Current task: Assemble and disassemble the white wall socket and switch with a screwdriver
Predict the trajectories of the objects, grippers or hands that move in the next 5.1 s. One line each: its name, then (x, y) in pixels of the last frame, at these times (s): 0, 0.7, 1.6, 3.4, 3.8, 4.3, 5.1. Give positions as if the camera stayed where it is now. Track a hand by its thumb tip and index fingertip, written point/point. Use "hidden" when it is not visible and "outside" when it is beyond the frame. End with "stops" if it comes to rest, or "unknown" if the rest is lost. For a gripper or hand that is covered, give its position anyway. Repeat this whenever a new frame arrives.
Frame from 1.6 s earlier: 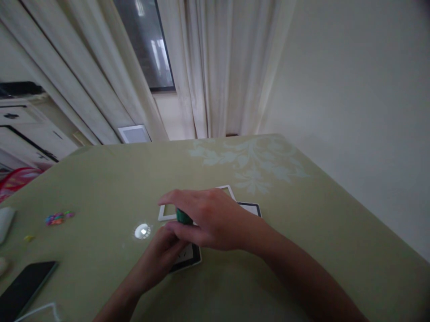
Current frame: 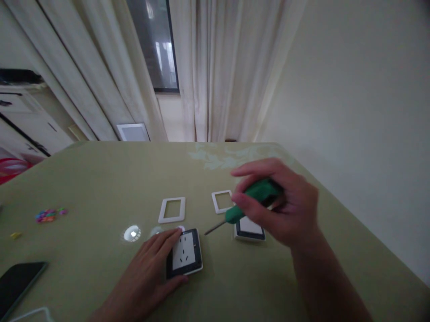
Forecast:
green-handled screwdriver: (241, 209) (261, 271) (245, 258) (257, 270) stops
black socket panel with white face: (184, 251) (185, 258) (185, 252) (202, 183) (211, 181) (202, 235) (137, 245)
left hand: (181, 268)/(183, 231) (174, 277)/(182, 239) (183, 273)/(185, 235) (185, 185)/(189, 193) (181, 202)/(180, 208) (165, 223)/(169, 214) (142, 248)/(137, 230)
right hand: (227, 199)/(228, 180) (269, 281)/(277, 281) (251, 272)/(245, 263) (201, 207)/(203, 162) (208, 207)/(212, 158) (204, 259)/(188, 218) (198, 291)/(188, 239)

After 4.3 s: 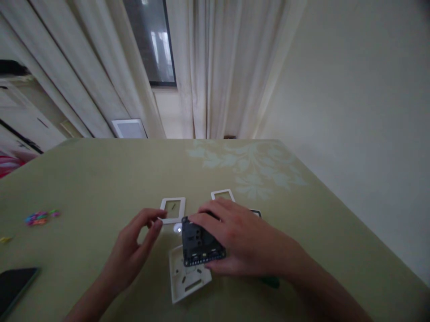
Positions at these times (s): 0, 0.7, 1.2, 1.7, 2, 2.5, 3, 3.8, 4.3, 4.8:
green-handled screwdriver: (267, 281) (267, 281) (267, 281) (267, 281) (267, 281) (267, 281) (254, 307) outside hidden outside
black socket panel with white face: (202, 241) (135, 247) (131, 234) (133, 214) (137, 203) stops
white socket back box: (188, 274) (190, 269) (176, 250) (173, 243) stops
black wall switch in white box: (255, 214) (255, 214) (255, 214) (255, 214) (251, 228) (231, 249) (237, 247) (230, 279) (231, 281) (231, 282)
white switch rocker cover: (256, 221) (256, 221) (256, 221) (256, 221) (257, 228) (237, 246) (239, 248) (230, 288) (231, 290) (232, 292)
white switch rocker cover: (246, 220) (246, 220) (246, 220) (246, 223) (246, 225) (225, 246) hidden hidden hidden hidden
left hand: (163, 225)/(168, 216) (140, 251)/(135, 231) (111, 250)/(134, 234) (121, 226)/(139, 214) (129, 216)/(145, 202) (193, 268)/(205, 243) (238, 263)/(243, 229) (241, 294)/(243, 257) (238, 285)/(244, 257) (236, 284)/(247, 259)
right hand: (204, 264)/(187, 222) (198, 293)/(187, 240) (176, 281)/(173, 226) (204, 248)/(201, 208) (246, 245)/(244, 210) (231, 279)/(220, 227) (255, 316)/(247, 298) (296, 286)/(296, 291) (269, 291)/(284, 303) (291, 268)/(296, 288)

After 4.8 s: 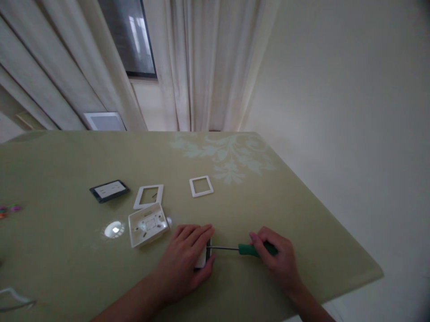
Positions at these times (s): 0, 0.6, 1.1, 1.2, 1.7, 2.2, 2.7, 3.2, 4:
green-handled screwdriver: (245, 250) (260, 228) (231, 229) (216, 222) (210, 228) (233, 233) (251, 217) (186, 178) (164, 165)
black wall switch in white box: (203, 253) (195, 254) (205, 256) (206, 257) (203, 251) (204, 249) (192, 249) (193, 255) (192, 255)
white switch rocker cover: (201, 258) (197, 230) (195, 212) stops
left hand: (207, 253)/(217, 232) (215, 221)/(212, 205) (211, 251)/(215, 231) (212, 255)/(216, 234) (206, 246)/(212, 228) (204, 239)/(210, 236) (216, 199)/(214, 206) (195, 271)/(199, 230) (195, 268)/(196, 231)
right hand: (252, 233)/(256, 249) (271, 220)/(267, 234) (246, 224)/(254, 240) (234, 224)/(246, 240) (236, 221)/(245, 241) (251, 225)/(252, 244) (266, 220)/(266, 231) (220, 196)/(227, 211) (193, 200)/(205, 212)

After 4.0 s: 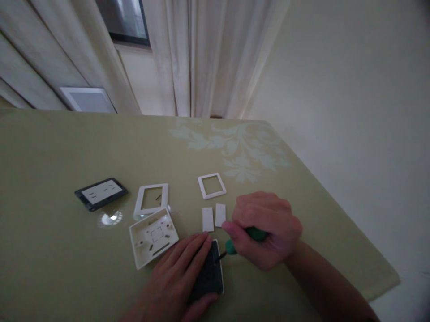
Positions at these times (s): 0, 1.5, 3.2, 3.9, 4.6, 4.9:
green-handled screwdriver: (234, 245) (230, 255) hidden (227, 262) (235, 256) (225, 289)
right hand: (223, 226)/(240, 243) (231, 234)/(244, 264) (206, 281)/(248, 286) (224, 267)/(240, 271) (226, 277)/(242, 267) (223, 289)/(237, 301)

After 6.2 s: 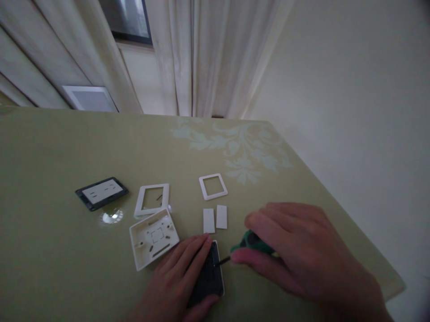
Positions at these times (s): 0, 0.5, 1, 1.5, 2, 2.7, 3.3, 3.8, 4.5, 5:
green-handled screwdriver: (244, 247) (224, 295) (223, 274) (230, 277) (233, 278) (242, 261) (264, 276) (223, 271) (222, 273) (215, 290)
black wall switch in white box: (208, 273) (207, 273) (207, 271) (208, 272) (207, 272) (206, 273) (208, 275) (211, 274) (211, 275) (212, 281)
left hand: (212, 287)/(211, 243) (211, 288)/(213, 241) (211, 286)/(213, 242) (213, 289)/(213, 242) (212, 288)/(213, 241) (207, 287)/(214, 242) (197, 295)/(207, 242) (206, 298)/(211, 245) (206, 296)/(211, 243) unknown
right hand: (232, 268)/(251, 266) (230, 318)/(234, 313) (228, 305)/(218, 289) (229, 304)/(247, 299) (232, 291)/(242, 281) (238, 272)/(250, 272) (270, 271)/(269, 274) (229, 270)/(225, 273) (230, 273)/(227, 280) (193, 315)/(223, 289)

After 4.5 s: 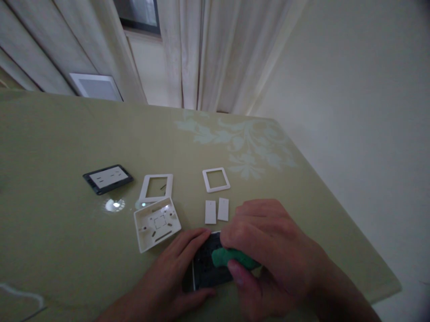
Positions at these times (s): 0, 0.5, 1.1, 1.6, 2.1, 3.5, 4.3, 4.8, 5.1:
green-handled screwdriver: (226, 258) (218, 273) (208, 295) (213, 320) (216, 320) outside (226, 297) (218, 304) (215, 297)
black wall switch in white box: (210, 263) (211, 269) (212, 277) (212, 270) (212, 265) hidden (213, 267) (213, 263) (212, 262)
right hand: (233, 258)/(230, 264) (197, 293)/(225, 272) outside/(199, 279) outside/(200, 303) outside/(197, 292) outside/(179, 290) (215, 286)/(204, 250) (213, 295)/(194, 268) (198, 289)/(206, 259)

